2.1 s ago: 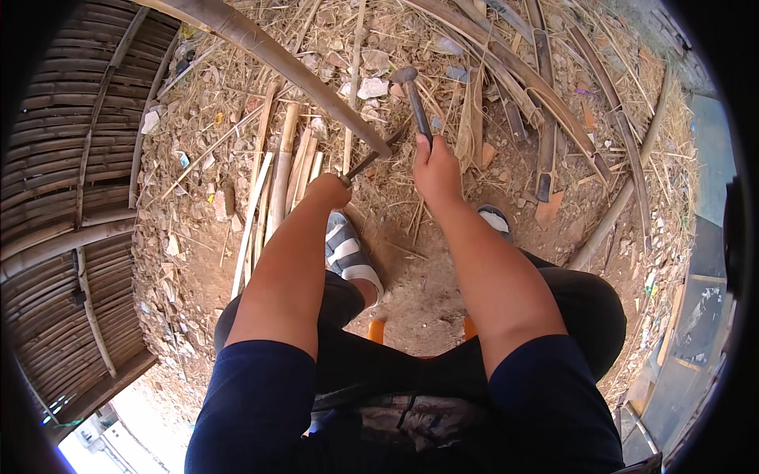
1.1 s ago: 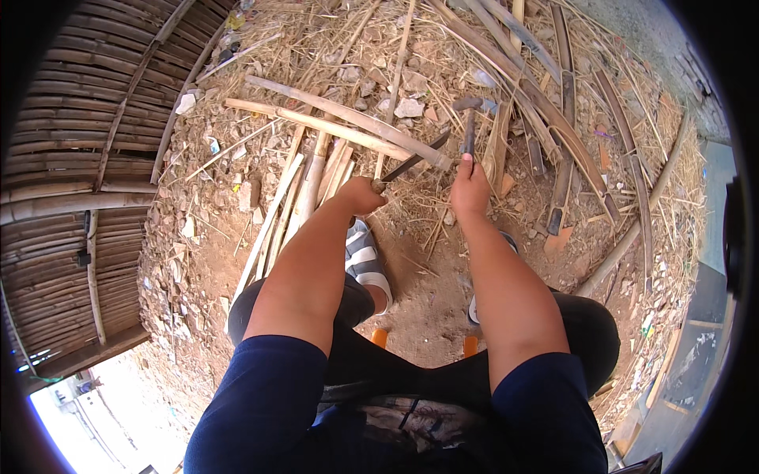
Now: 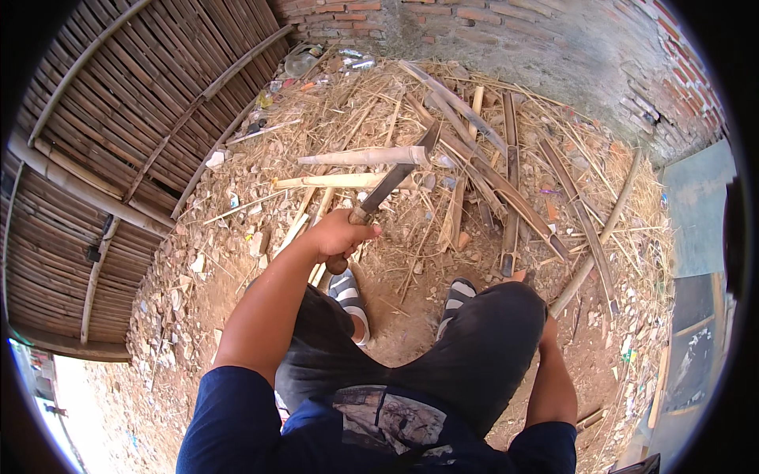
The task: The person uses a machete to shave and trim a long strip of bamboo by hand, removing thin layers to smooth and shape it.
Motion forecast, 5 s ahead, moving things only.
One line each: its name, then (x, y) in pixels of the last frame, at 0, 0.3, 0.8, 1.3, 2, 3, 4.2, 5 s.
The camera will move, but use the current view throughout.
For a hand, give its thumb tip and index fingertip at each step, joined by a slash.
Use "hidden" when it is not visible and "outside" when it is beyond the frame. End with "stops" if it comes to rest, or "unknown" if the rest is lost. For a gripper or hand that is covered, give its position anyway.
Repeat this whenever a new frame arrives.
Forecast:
metal hammer: (530, 283) (539, 328) (542, 316) (548, 288) (548, 288) (548, 288) hidden hidden
machete with wooden handle: (377, 197) (384, 190) (408, 192) (441, 189) (459, 186) (563, 185) (519, 177) (456, 172)
long tan bamboo strip: (338, 181) (349, 179) (361, 183) (368, 179) (388, 165) (330, 136) (299, 151) (276, 180)
long grayish split bamboo strip: (362, 156) (366, 143) (368, 139) (379, 148) hidden (417, 286) stops
left hand: (377, 233)/(360, 235) (394, 229)/(376, 236) (431, 229)/(417, 241) (452, 204)/(453, 223) (394, 175)/(381, 153) (321, 171)/(299, 169) (284, 117)/(279, 122) (198, 141)/(200, 120)
right hand: (531, 312)/(535, 318) (537, 343)/(539, 349) (530, 255)/(528, 255) (441, 263)/(434, 236) (481, 254)/(497, 233) (541, 219)/(542, 222) (507, 218)/(509, 223) (459, 230)/(465, 222)

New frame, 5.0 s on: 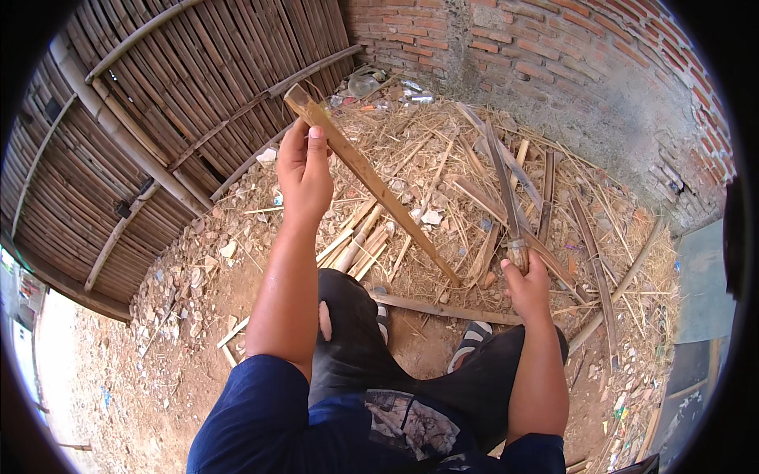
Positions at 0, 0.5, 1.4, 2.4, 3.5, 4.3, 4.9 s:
machete with wooden handle: (511, 213) (446, 207) (474, 204) (502, 218) (475, 268) (443, 254) (432, 243)
long tan bamboo strip: (374, 184) (398, 186) (427, 187) (419, 208) (436, 227) (418, 230) (414, 210)
left hand: (316, 129)/(315, 112) (352, 110)/(341, 85) (391, 105)/(375, 71) (411, 100)/(400, 70) (435, 128)/(421, 81) (322, 67)/(367, 100) (298, 108)/(330, 114)
right hand: (505, 262)/(510, 257) (454, 294)/(460, 270) (476, 298)/(474, 278) (501, 317)/(504, 291) (488, 346)/(501, 323) (455, 293)/(469, 295) (442, 277)/(454, 279)

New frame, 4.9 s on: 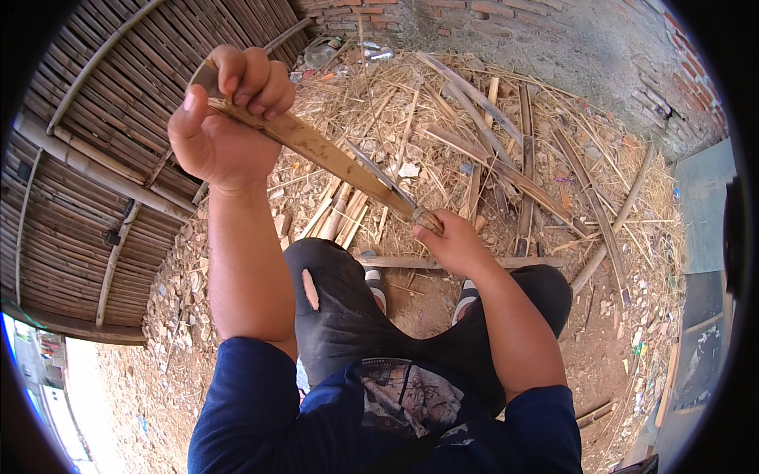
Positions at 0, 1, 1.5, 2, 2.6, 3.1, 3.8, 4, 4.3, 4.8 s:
machete with wooden handle: (400, 194) (403, 217) (414, 233) (400, 222) (418, 220) (412, 209) (420, 240) (406, 220) (422, 244) (401, 204)
long tan bamboo strip: (332, 160) (320, 176) (317, 181) (315, 184) (325, 175) (324, 152) (297, 172) (295, 172) (298, 172) (280, 176)
left hand: (181, 99)/(225, 91) (185, 101)/(217, 109) (175, 112)/(211, 119) (170, 117)/(207, 124) (241, 118)/(256, 91) (269, 96)/(288, 110) (255, 131)/(268, 138) (253, 133)/(266, 138) (255, 132)/(269, 134) (202, 152)/(216, 148)
right hand: (416, 229)/(433, 228) (415, 242)/(431, 248) (418, 252)/(433, 248) (413, 250)/(429, 245) (425, 244)/(437, 253) (422, 237)/(436, 243) (421, 254)/(439, 253) (414, 242)/(431, 243) (425, 257)/(439, 256) (418, 230)/(432, 225)

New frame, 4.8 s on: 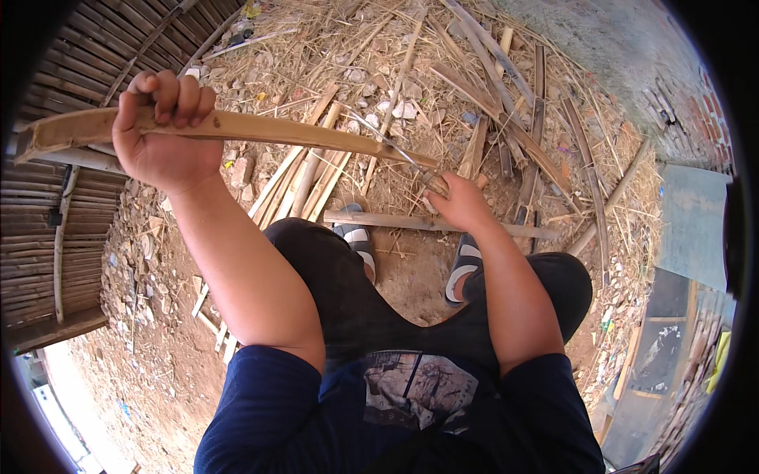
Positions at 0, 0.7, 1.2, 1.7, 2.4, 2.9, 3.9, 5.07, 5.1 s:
machete with wooden handle: (410, 160) (504, 135) (469, 126) (558, 121) (457, 101) (463, 97) (486, 38) (521, 40) (521, 39)
long tan bamboo strip: (267, 130) (258, 126) (296, 107) (291, 105) (296, 106) (299, 96) (455, 70) (479, 68) (478, 69)
left hand: (125, 101)/(150, 89) (81, 156)/(94, 141) (89, 145)/(102, 131) (93, 151)/(102, 139) (187, 78)/(211, 69) (227, 54)/(257, 46) (436, 32)/(488, 38) (431, 101)/(422, 84) (432, 115)/(421, 96)
right hand: (433, 197)/(445, 189) (507, 171)/(515, 159) (504, 170)/(511, 153) (552, 145)/(555, 156) (476, 153)/(485, 145) (471, 152)/(477, 144) (466, 140)/(477, 113) (485, 95)/(490, 81) (487, 93)/(492, 80)

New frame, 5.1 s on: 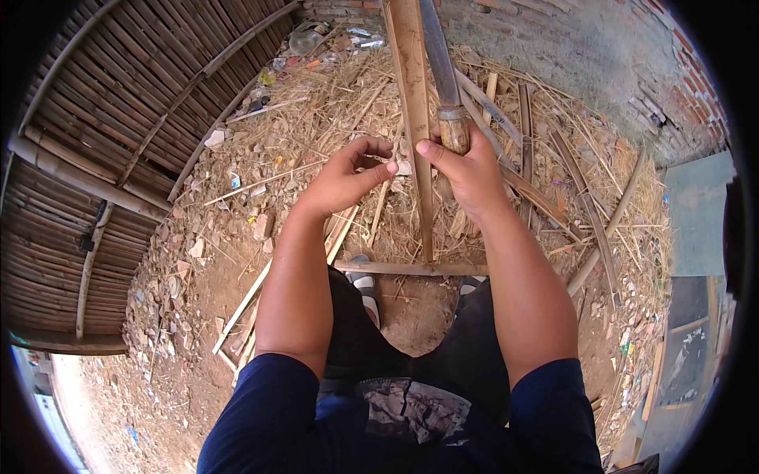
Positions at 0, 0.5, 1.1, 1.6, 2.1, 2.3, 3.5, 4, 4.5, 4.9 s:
machete with wooden handle: (446, 90) (587, 108) (604, 169) (537, 157) (507, 169) (469, 152) (365, 206) (389, 189) (406, 183) (451, 148)
long tan bamboo strip: (416, 124) (510, 126) (458, 122) (387, 127) (316, 153) (312, 164) (280, 181) (343, 156) (402, 141) (382, 144)
left hand: (392, 167)/(388, 154) (425, 246)/(414, 246) (295, 140)/(334, 131) (159, 192)/(180, 146) (163, 180)/(191, 165) (149, 178)/(182, 168) (123, 203)/(179, 165) (171, 86)/(257, 75) (246, 10)/(318, 40) (239, 18)/(302, 49)
right hand: (423, 142)/(432, 131) (539, 102)/(545, 105) (602, 145)/(595, 138) (546, 132)/(542, 132) (502, 188)/(505, 200) (473, 187)/(476, 197) (378, 250)/(395, 241) (404, 241)/(416, 230) (413, 242)/(424, 227) (429, 225)/(438, 212)

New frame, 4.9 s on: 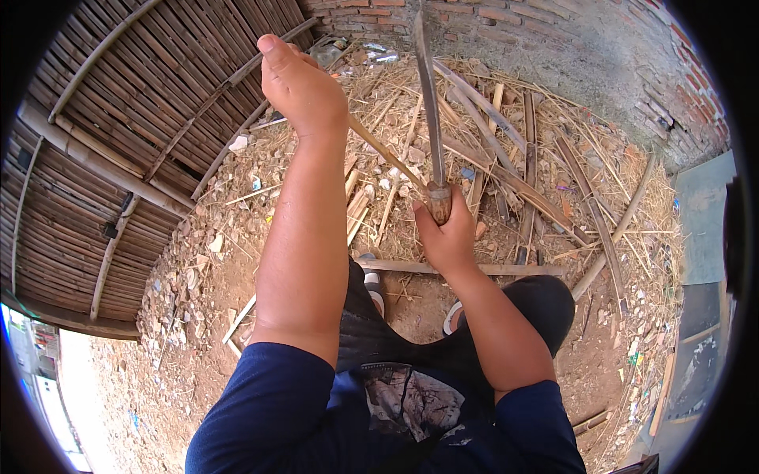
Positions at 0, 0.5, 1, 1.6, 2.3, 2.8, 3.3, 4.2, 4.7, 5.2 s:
machete with wooden handle: (435, 142) (404, 164) (392, 179) (391, 181) (396, 184) (432, 144) (392, 179) (412, 149) (400, 177) (398, 181)
long tan bamboo strip: (361, 130) (346, 130) (340, 130) (340, 133) (354, 133) (341, 134) (337, 133) (347, 134) (351, 130) (359, 138)
left hand: (255, 42)/(302, 62) (245, 50)/(284, 75) (247, 52)/(277, 73) (249, 54)/(278, 80) (268, 41)/(296, 69) (252, 53)/(283, 78) (249, 56)/(275, 81) (266, 48)/(291, 75) (273, 44)/(297, 72) (284, 42)/(308, 72)
right hand: (416, 209)/(426, 199) (408, 216)/(420, 203) (403, 226)/(410, 212) (403, 229)/(413, 214) (408, 227)/(421, 215) (413, 204)/(424, 198) (399, 226)/(409, 215) (407, 211)/(419, 202) (406, 225)/(413, 218) (408, 225)/(417, 214)

